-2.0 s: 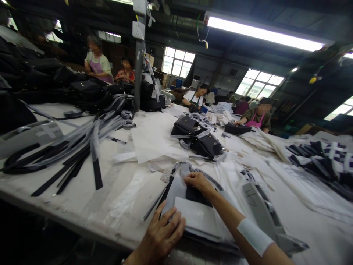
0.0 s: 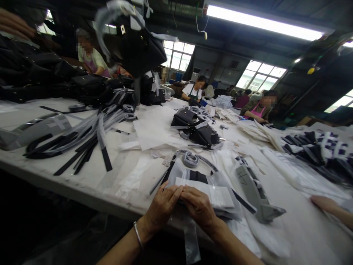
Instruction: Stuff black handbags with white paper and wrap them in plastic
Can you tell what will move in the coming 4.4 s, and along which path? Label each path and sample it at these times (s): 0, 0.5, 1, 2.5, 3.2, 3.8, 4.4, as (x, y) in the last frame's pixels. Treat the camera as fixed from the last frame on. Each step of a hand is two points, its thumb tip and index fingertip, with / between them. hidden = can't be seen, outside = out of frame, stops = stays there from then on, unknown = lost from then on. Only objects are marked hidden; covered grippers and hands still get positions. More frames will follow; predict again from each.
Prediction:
clear plastic strip: (191, 239) (191, 238) (171, 238) (186, 193) hidden hidden hidden
left hand: (175, 198)/(183, 188) (179, 200)/(186, 194) (180, 200)/(187, 196) (185, 197)/(190, 197) (177, 202)/(190, 195) (176, 202)/(189, 194) (186, 206)/(189, 195)
right hand: (183, 198)/(176, 196) (202, 236)/(193, 228) (179, 232)/(169, 233) (185, 191)/(187, 192) (263, 180)/(260, 182) (266, 186)/(269, 194) unknown

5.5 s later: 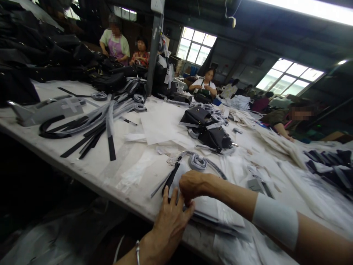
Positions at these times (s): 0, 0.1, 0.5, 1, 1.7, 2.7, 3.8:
black handbag wrapped in white paper: (204, 202) (204, 201) (205, 198) (204, 195) (202, 193) (205, 195) (288, 200)
left hand: (188, 212)/(194, 201) (188, 212)/(194, 201) (188, 213)/(194, 202) (182, 218)/(191, 196) (174, 212)/(186, 198) (183, 172)/(176, 164) (256, 230)/(220, 171)
right hand: (189, 203)/(193, 199) (187, 200)/(192, 196) (188, 174)/(188, 162) (171, 173)/(174, 158) (208, 189)/(209, 177) (226, 220)/(204, 217) (350, 236)/(333, 233)

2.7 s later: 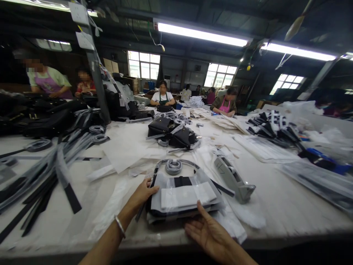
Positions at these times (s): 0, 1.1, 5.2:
black handbag wrapped in white paper: (183, 193) (220, 164) hidden
left hand: (159, 184)/(153, 179) (194, 197)/(180, 168) unknown
right hand: (200, 203)/(189, 213) (250, 169)/(248, 172) (165, 119)/(167, 120)

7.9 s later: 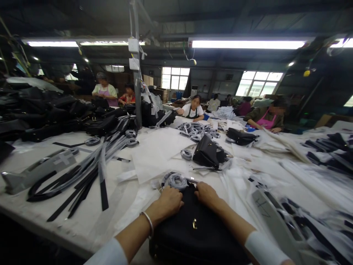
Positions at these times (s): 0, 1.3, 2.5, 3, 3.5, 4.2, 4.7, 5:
black handbag with gold clasp: (193, 225) (195, 221) (186, 214) (182, 215) (177, 215) (179, 249) stops
white paper sheet: hidden hidden (154, 162) (154, 162) (147, 171) (193, 201) (197, 198) (189, 195)
left hand: (184, 205)/(182, 204) (202, 233)/(199, 208) (190, 234)/(194, 227) unknown
right hand: (197, 196)/(194, 192) (194, 184)/(193, 185) (196, 224)/(189, 210) (153, 168)/(153, 174) (162, 173)/(166, 174) (226, 214)/(221, 206) (191, 226)/(185, 215) (195, 222)/(189, 214)

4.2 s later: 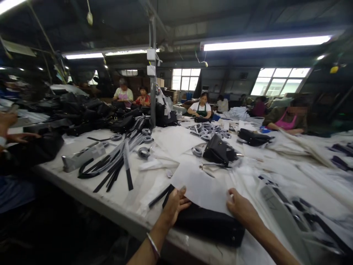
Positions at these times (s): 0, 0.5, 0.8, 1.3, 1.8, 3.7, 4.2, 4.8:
black handbag with gold clasp: (204, 215) (204, 215) (204, 215) (195, 209) (188, 201) (188, 201) (188, 201) (196, 205)
white paper sheet: (202, 188) (205, 186) (199, 184) (204, 185) (199, 195) hidden hidden (204, 200)
left hand: (184, 186)/(187, 185) (188, 200)/(193, 196) (194, 215)/(200, 207) (195, 212)/(200, 207) (195, 211)/(202, 209) unknown
right hand: (232, 201)/(228, 195) (200, 208)/(195, 200) (204, 207)/(198, 201) (204, 198)/(206, 206) (206, 210)/(198, 211) unknown

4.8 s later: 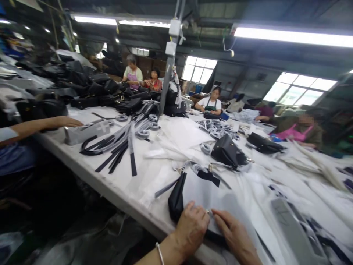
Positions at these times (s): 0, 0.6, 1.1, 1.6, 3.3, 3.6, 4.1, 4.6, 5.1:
white paper sheet: (212, 202) (205, 194) (207, 199) (207, 200) (204, 200) (199, 202) (207, 200) stops
left hand: (207, 221)/(208, 218) (202, 216)/(200, 215) (198, 210)/(205, 211) (197, 214)/(208, 205) (206, 223)/(210, 217) (210, 237)/(213, 217) (218, 244)/(215, 219) (202, 197)/(206, 199) (202, 193)/(204, 188)
right hand: (215, 215)/(208, 213) (209, 213)/(204, 212) (209, 221)/(205, 212) (205, 246)/(204, 204) (209, 169)/(210, 172) (219, 198)/(214, 197) (215, 169)/(214, 166) (212, 195)/(208, 191) (207, 196)/(205, 188)

